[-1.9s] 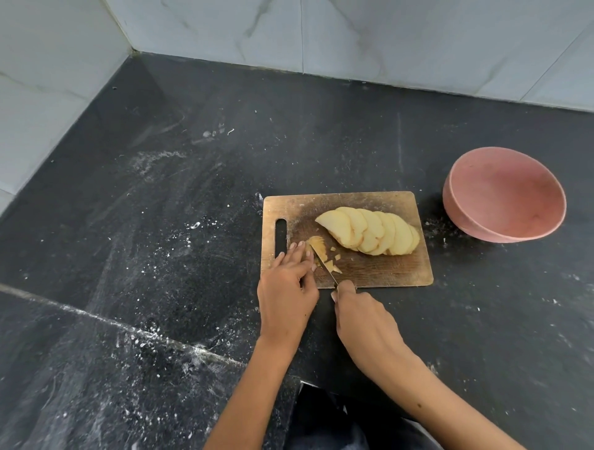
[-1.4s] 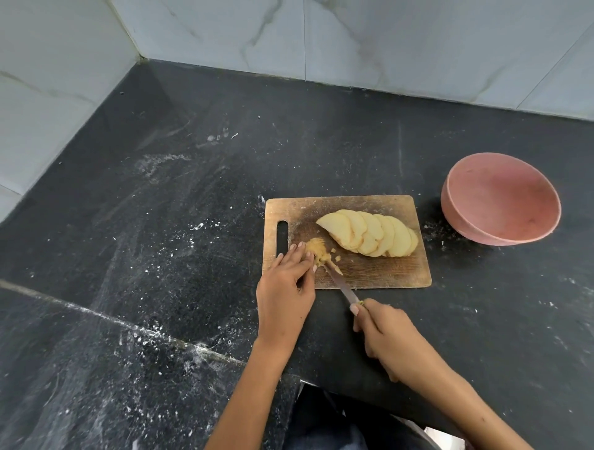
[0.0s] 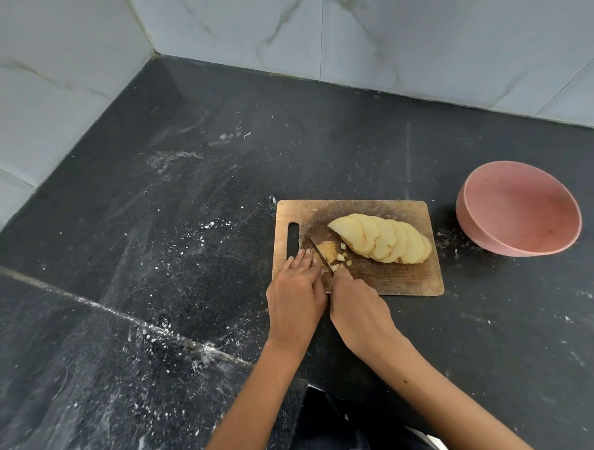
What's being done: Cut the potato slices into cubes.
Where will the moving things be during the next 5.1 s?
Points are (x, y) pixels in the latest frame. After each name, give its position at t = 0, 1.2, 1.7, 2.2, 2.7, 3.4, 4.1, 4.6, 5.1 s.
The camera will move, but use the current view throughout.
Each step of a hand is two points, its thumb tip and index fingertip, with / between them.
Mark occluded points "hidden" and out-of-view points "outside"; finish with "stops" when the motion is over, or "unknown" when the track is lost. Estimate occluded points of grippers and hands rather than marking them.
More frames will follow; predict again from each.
small knife with yellow handle: (329, 268) (338, 271) (331, 273) (325, 265) (332, 277) (360, 286) (345, 241) (327, 235) (330, 231)
left hand: (314, 276)/(320, 265) (313, 273)/(314, 258) (311, 273)/(314, 260) (312, 275)/(318, 265) (312, 275)/(318, 268) (308, 272)/(315, 260) (325, 276)/(319, 233) (318, 263)/(325, 240) (313, 267)/(320, 235)
right hand: (336, 285)/(335, 278) (336, 279)/(341, 292) (330, 277)/(335, 284) (337, 285)/(334, 277) (344, 297)/(342, 285) (362, 291)/(375, 310) (333, 271)/(349, 262) (332, 254)/(328, 238) (329, 260)/(331, 237)

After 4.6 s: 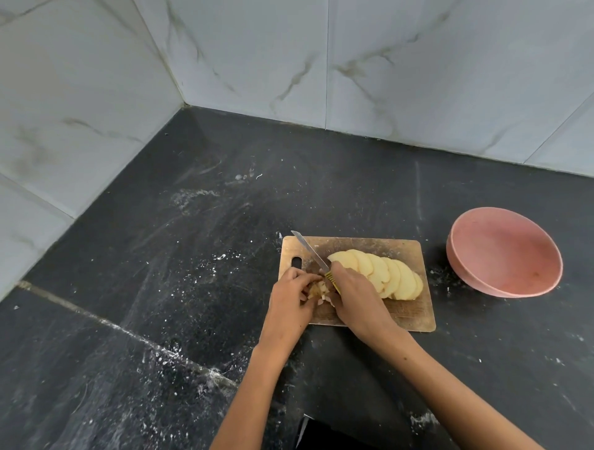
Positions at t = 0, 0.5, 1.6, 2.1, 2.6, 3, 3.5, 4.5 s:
small knife with yellow handle: (326, 270) (329, 267) (359, 266) (374, 252) (354, 258) (398, 251) (397, 272) (382, 277)
chopped potato pieces: (318, 290) (321, 286) (328, 275) (328, 275) (330, 271) (334, 273) (331, 273) (326, 271)
half-round potato slice: (343, 259) (343, 259) (343, 259) (343, 259) (343, 259) (347, 257) (346, 266) (341, 299)
left hand: (318, 296)/(325, 275) (313, 299)/(320, 271) (306, 289)/(311, 266) (318, 293)/(317, 263) (317, 281)/(319, 261) (343, 274)/(342, 254) (360, 272)/(354, 249) (357, 293)/(333, 292)
right hand: (330, 288)/(327, 273) (328, 293)/(330, 272) (343, 306)/(354, 284) (364, 281)/(368, 270) (355, 269)/(355, 274) (383, 256)/(387, 273) (376, 292)/(397, 285) (371, 286)/(383, 290)

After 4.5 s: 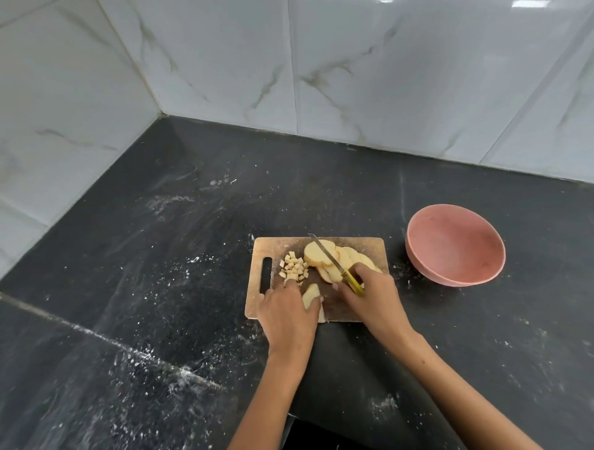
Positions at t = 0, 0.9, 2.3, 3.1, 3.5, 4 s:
small knife with yellow handle: (343, 272) (343, 301) (335, 304) (358, 341) (336, 308) (328, 304)
left hand: (322, 288)/(300, 288) (321, 310)/(315, 299) (319, 310)/(316, 307) (318, 313)/(318, 310) (317, 313)/(318, 309) (313, 315)/(319, 310)
right hand: (334, 281)/(344, 284) (342, 306)/(348, 319) (336, 309)/(342, 322) (365, 359)/(370, 364) (336, 314)/(346, 328) (333, 318)/(336, 323)

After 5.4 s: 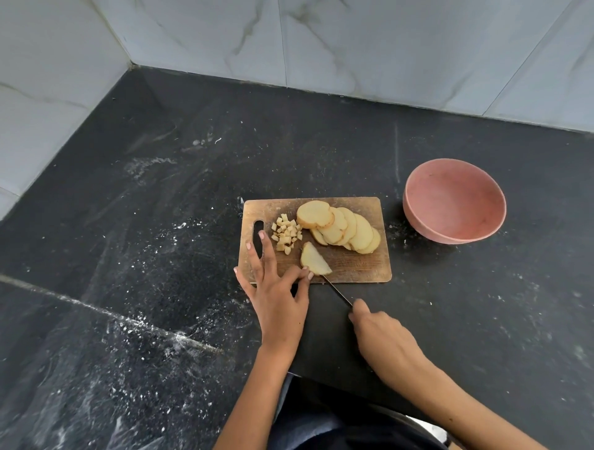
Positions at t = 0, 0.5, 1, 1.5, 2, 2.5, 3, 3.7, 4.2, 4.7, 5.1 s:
small knife with yellow handle: (345, 299) (321, 273) (336, 290) (349, 301) (376, 282) (358, 270) (338, 271) (333, 269) (350, 292) (328, 270) (352, 303)
left hand: (310, 272)/(309, 278) (310, 273)/(310, 276) (310, 272)/(310, 277) (308, 272)/(306, 280) (307, 268)/(316, 259) (317, 274)/(314, 266) (320, 275)/(322, 265) (318, 275)/(317, 263) (318, 273)/(317, 262) (314, 276)/(314, 267) (314, 276)/(314, 267)
right hand: (357, 319)/(357, 319) (325, 280)/(329, 287) (352, 310)/(347, 298) (352, 309)/(359, 318) (374, 288)/(378, 309) (360, 280)/(365, 297) (341, 285)/(344, 291) (335, 279)/(340, 288) (352, 304)/(360, 314) (337, 287)/(336, 289) (352, 315)/(362, 325)

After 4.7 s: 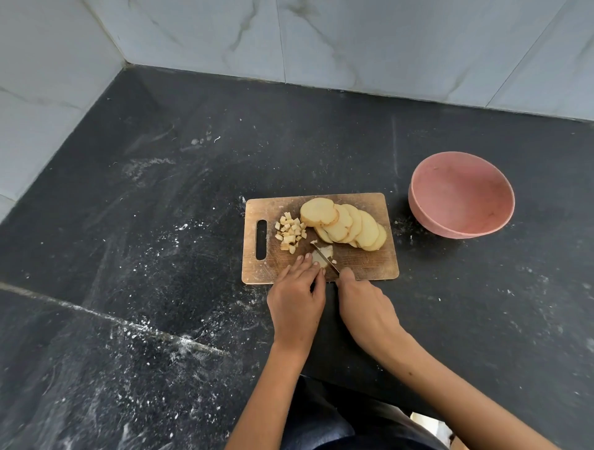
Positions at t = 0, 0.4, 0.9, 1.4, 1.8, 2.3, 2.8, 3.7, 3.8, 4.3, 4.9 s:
small knife with yellow handle: (334, 268) (360, 301) (334, 271) (347, 283) (332, 273) (343, 285) (335, 284) (331, 282) (327, 281) (331, 284) (334, 282)
left hand: (320, 275)/(320, 266) (320, 275)/(320, 265) (318, 276)/(317, 265) (317, 277)/(315, 265) (315, 278)/(315, 267) (313, 278)/(314, 271) (311, 273)/(311, 275) (306, 272)/(304, 268) (307, 272)/(305, 271) (306, 271)/(301, 280) (302, 272)/(297, 274)
right hand: (344, 286)/(343, 288) (360, 314)/(371, 324) (341, 283)/(346, 289) (346, 291)/(359, 302) (337, 284)/(344, 292) (341, 292)/(351, 304) (345, 302)/(346, 300) (332, 289)/(344, 303) (327, 287)/(336, 297) (332, 294)/(341, 302) (339, 290)/(347, 293)

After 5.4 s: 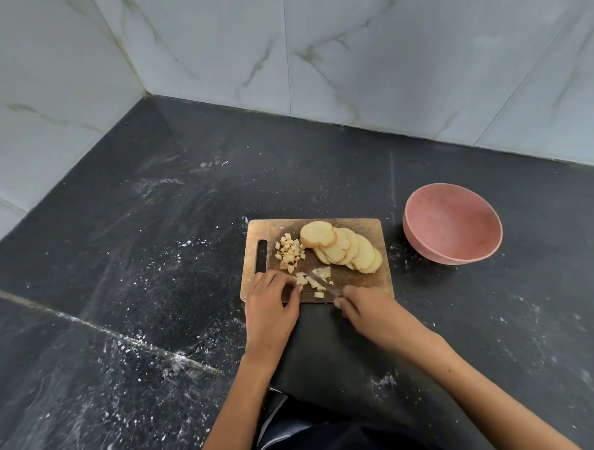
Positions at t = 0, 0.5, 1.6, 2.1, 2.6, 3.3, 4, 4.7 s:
small knife with yellow handle: (332, 289) (315, 255) (331, 237) (313, 238) (309, 239) (327, 249) (359, 244) (375, 243)
half-round potato slice: (315, 279) (306, 275) (303, 272) (292, 269) (292, 259) (297, 254) hidden hidden
round potato slice: (316, 233) (316, 233) (316, 233) (316, 233) (316, 233) (316, 233) (318, 233) (321, 247)
left hand: (298, 287)/(296, 285) (292, 287)/(297, 280) (286, 277)/(284, 258) (294, 287)/(289, 261) (279, 271)/(283, 256) (290, 266)/(293, 254) (327, 247)/(319, 223) (335, 266)/(324, 227)
right hand: (334, 296)/(347, 311) (304, 282)/(319, 272) (323, 252)/(322, 250) (303, 263)/(311, 253) (293, 263)/(306, 255) (320, 261)/(320, 262) (336, 261)/(358, 261) (351, 253)/(369, 257)

